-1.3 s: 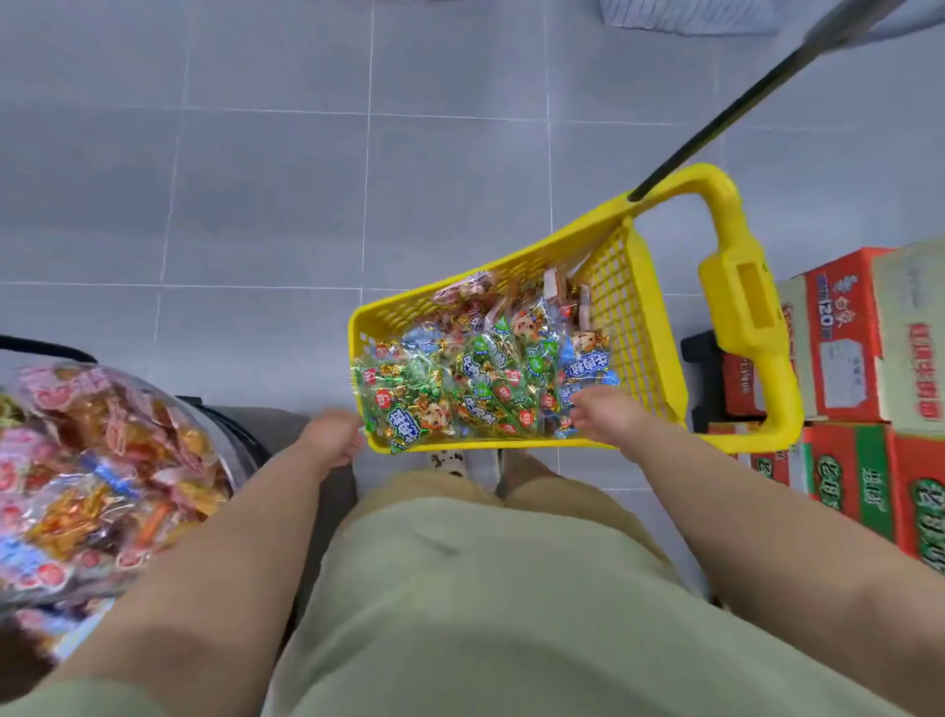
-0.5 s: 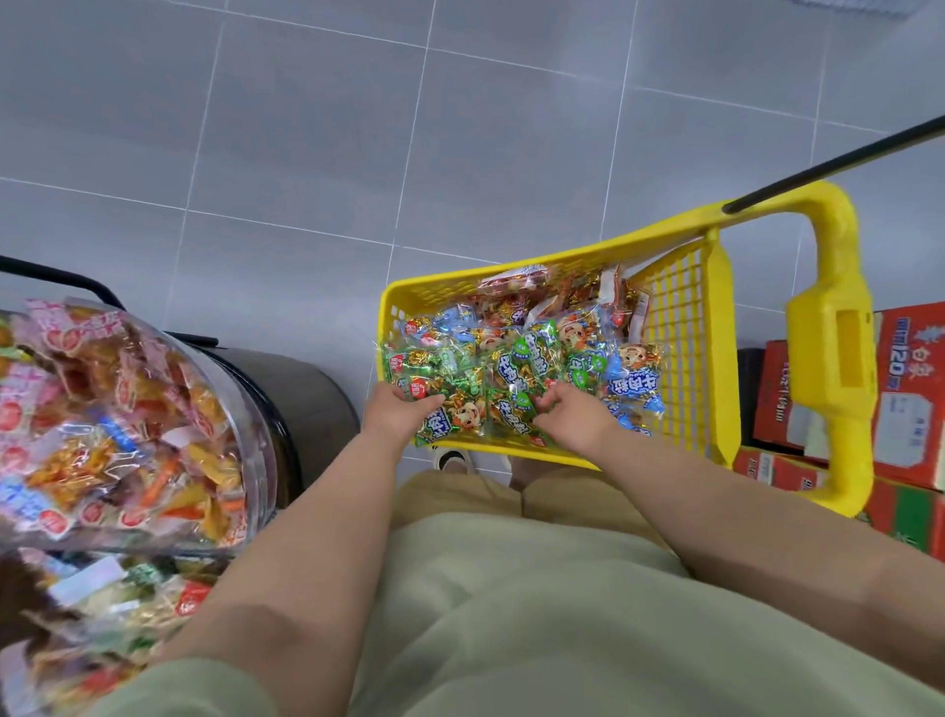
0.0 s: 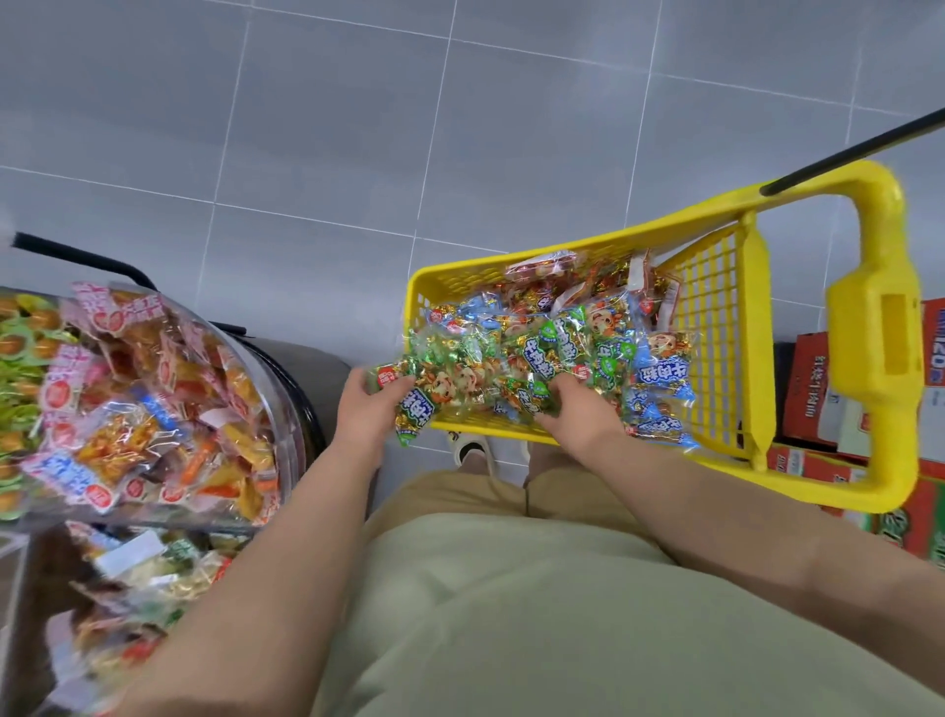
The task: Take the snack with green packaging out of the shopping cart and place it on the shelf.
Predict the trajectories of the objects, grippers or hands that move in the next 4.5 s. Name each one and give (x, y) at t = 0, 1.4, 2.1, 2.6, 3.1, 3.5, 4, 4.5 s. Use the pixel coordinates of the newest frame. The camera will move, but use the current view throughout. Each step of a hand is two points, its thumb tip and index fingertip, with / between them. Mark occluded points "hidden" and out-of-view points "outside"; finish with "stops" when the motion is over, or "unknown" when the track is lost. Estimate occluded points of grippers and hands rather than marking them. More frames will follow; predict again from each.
green beef snack packet: (558, 347) (569, 343) (472, 356) (153, 712) outside outside outside outside
green beef snack packet: (517, 392) (411, 383) (342, 460) outside outside outside outside outside
left hand: (412, 376)/(394, 375) (414, 372)/(389, 372) (332, 463)/(286, 454) outside outside outside outside outside
right hand: (541, 411)/(551, 391) (547, 372)/(559, 360) (503, 309)/(501, 307) (197, 684)/(169, 645) outside outside outside outside

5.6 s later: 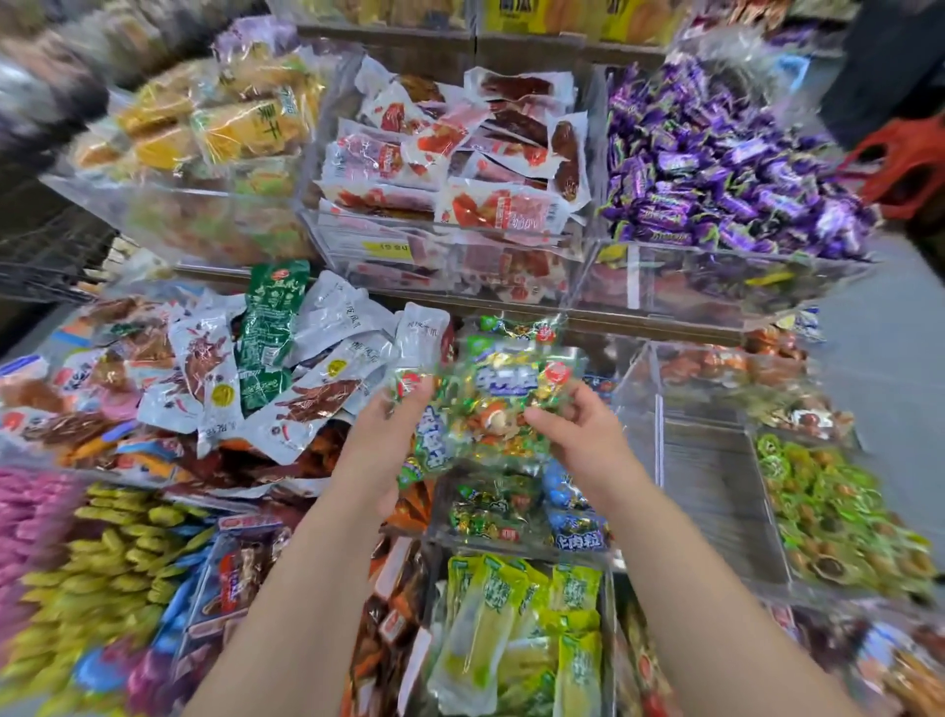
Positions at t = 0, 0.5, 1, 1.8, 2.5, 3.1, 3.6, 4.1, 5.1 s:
green beef snack packet: (509, 396) (517, 363) (523, 387) (515, 369) stops
green beef snack packet: (421, 432) (416, 419) (437, 421) (492, 462) (510, 393) (507, 382) (508, 372) (508, 397) (508, 397)
left hand: (432, 366)/(393, 373) (393, 371)/(365, 382) (420, 385)/(409, 395) (527, 447)/(499, 439) (466, 418)/(421, 335) (463, 417)/(425, 333) (463, 420)/(429, 337) (463, 420)/(430, 342) (567, 673)/(578, 665)
right hand: (515, 415)/(531, 391) (502, 381)/(536, 363) (514, 379)/(577, 361) (502, 476)/(515, 431) (493, 393)/(576, 346) (496, 390)/(533, 334) (493, 373)/(554, 347) (568, 388)/(564, 376) outside

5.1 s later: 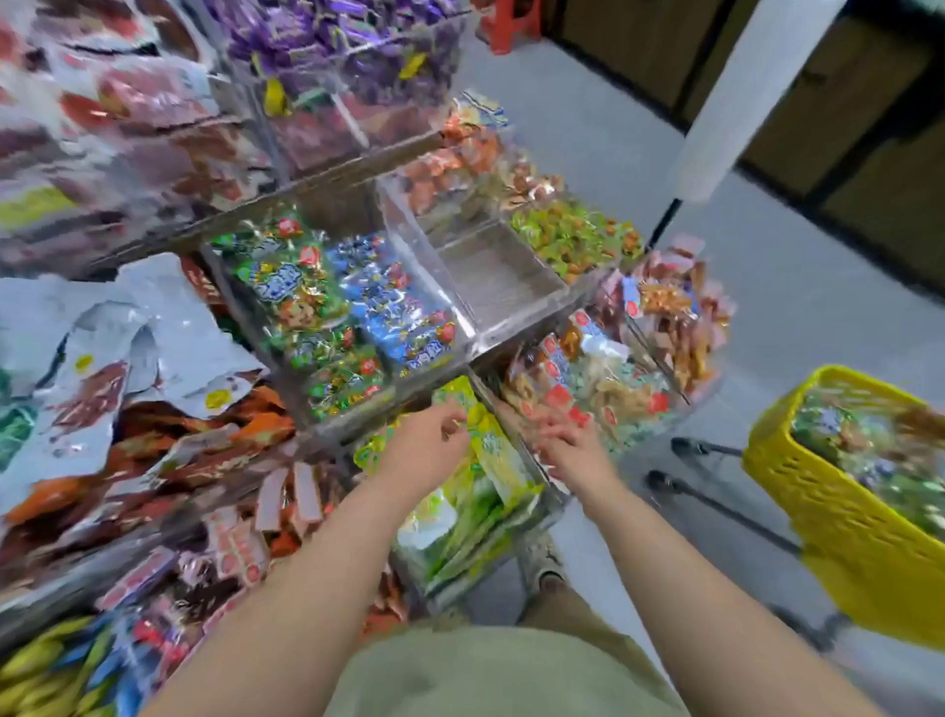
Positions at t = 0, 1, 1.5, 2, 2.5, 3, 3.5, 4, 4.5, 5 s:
green beef snack packet: hidden (831, 431) (831, 431) (831, 431) (825, 426) (832, 427) (822, 423) (774, 414) (770, 407) hidden
green beef snack packet: hidden hidden hidden hidden hidden hidden hidden (830, 423) (881, 419) (777, 382)
left hand: (463, 429)/(468, 421) (682, 584)/(678, 590) (751, 434)/(746, 439) (777, 420)/(787, 425) (792, 437)/(809, 439) (812, 413)/(804, 421) (814, 413)/(797, 413) (796, 406)/(784, 402) (795, 394)/(793, 389) (795, 370)/(756, 372)
right hand: (540, 445)/(532, 446) outside (934, 660)/outside outside (866, 419)/(858, 403) (878, 428)/(890, 426) (861, 414)/(848, 418) (830, 423)/(837, 421) (901, 418)/(906, 430) (832, 399)/(825, 407)

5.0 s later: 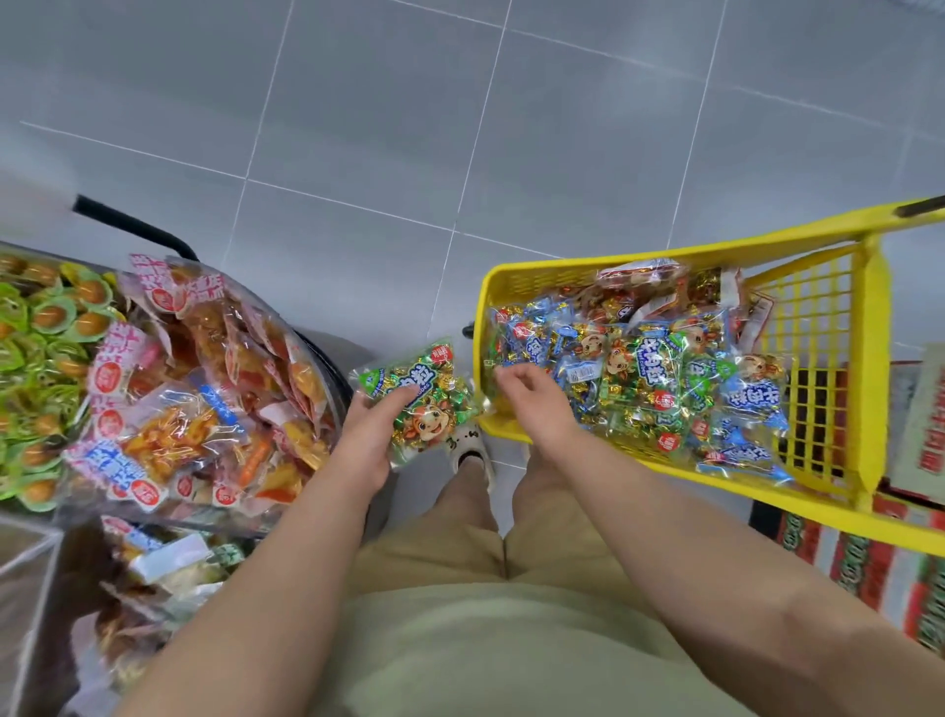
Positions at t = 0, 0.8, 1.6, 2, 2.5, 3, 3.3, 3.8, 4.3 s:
green beef snack packet: (418, 399) (396, 422) outside outside outside outside outside outside outside
green beef snack packet: hidden (534, 347) outside outside outside outside outside outside outside
left hand: (419, 384)/(397, 383) (398, 401)/(342, 385) outside outside outside outside outside outside outside
right hand: (491, 370)/(493, 375) (546, 361)/(555, 324) outside outside outside outside outside outside outside

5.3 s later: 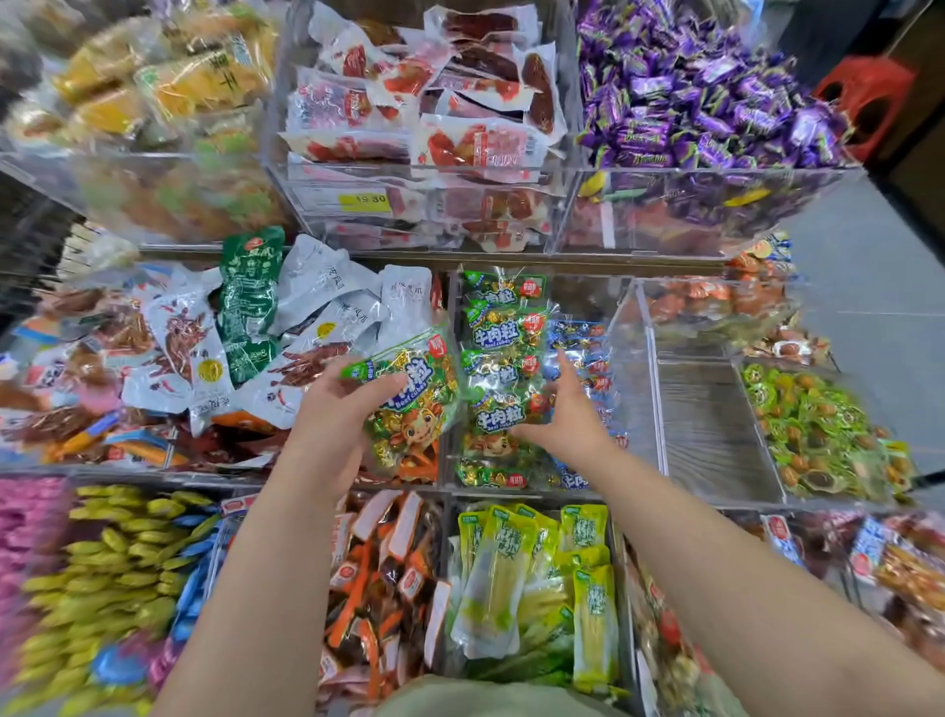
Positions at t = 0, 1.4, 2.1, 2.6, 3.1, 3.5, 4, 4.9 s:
green beef snack packet: (409, 396) (510, 399) (497, 424) (495, 421) (495, 421) (495, 421) hidden hidden
green beef snack packet: (502, 418) hidden hidden hidden (519, 369) (519, 369) hidden hidden
left hand: (412, 374)/(383, 351) (517, 375)/(492, 289) (503, 420)/(517, 303) (518, 416)/(525, 302) (515, 411)/(527, 297) (513, 410)/(525, 296) (573, 413)/(575, 403) outside
right hand: (502, 429)/(556, 349) (523, 396)/(544, 382) (525, 363)/(554, 326) (538, 299)/(530, 311) (541, 281)/(538, 292) (549, 296)/(542, 302) (633, 417)/(632, 418) outside

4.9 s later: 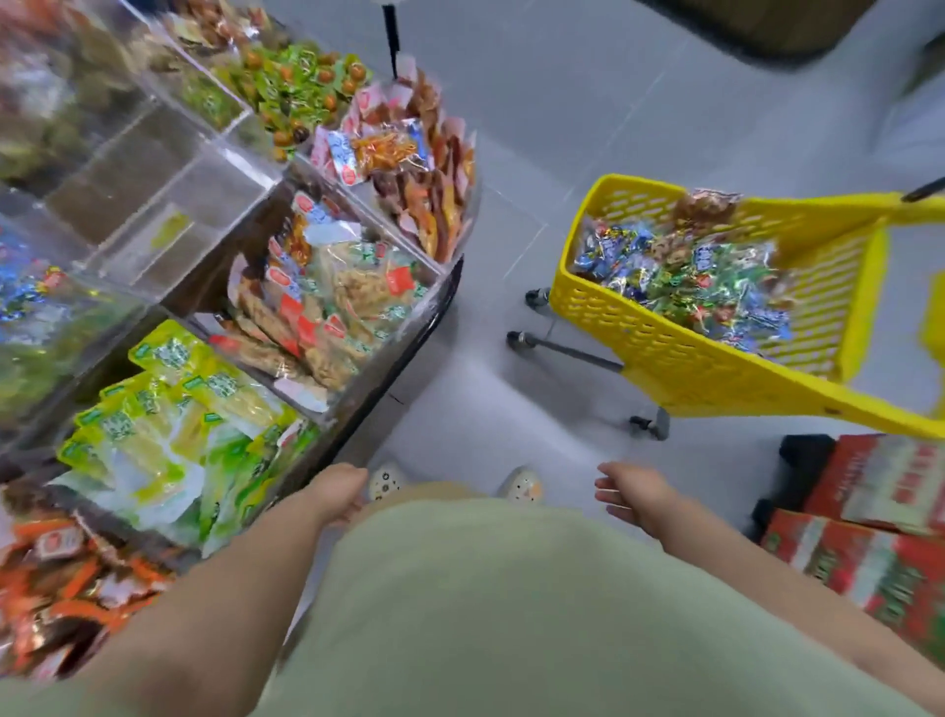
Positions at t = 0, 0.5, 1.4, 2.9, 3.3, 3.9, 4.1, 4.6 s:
green beef snack packet: (694, 273) (694, 273) (702, 269) (596, 263) (593, 254) (640, 224) hidden hidden
green beef snack packet: hidden hidden hidden (678, 291) (673, 267) (668, 231) (655, 247) (614, 232)
green beef snack packet: hidden hidden hidden (757, 229) (757, 229) (757, 229) (723, 257) (702, 272)
left hand: (358, 483)/(359, 495) (474, 368)/(478, 375) (569, 232)/(572, 234) (623, 241)/(601, 239) (617, 233)/(605, 228) (679, 226)/(650, 223) (676, 233)/(634, 225) (621, 231)/(609, 221)
right hand: (600, 471)/(597, 477) (667, 461)/(663, 464) (722, 255)/(733, 259) (686, 294)/(713, 309) (693, 277)/(694, 281) (692, 205)/(698, 205) (726, 256)/(738, 262) (700, 280)/(724, 294)

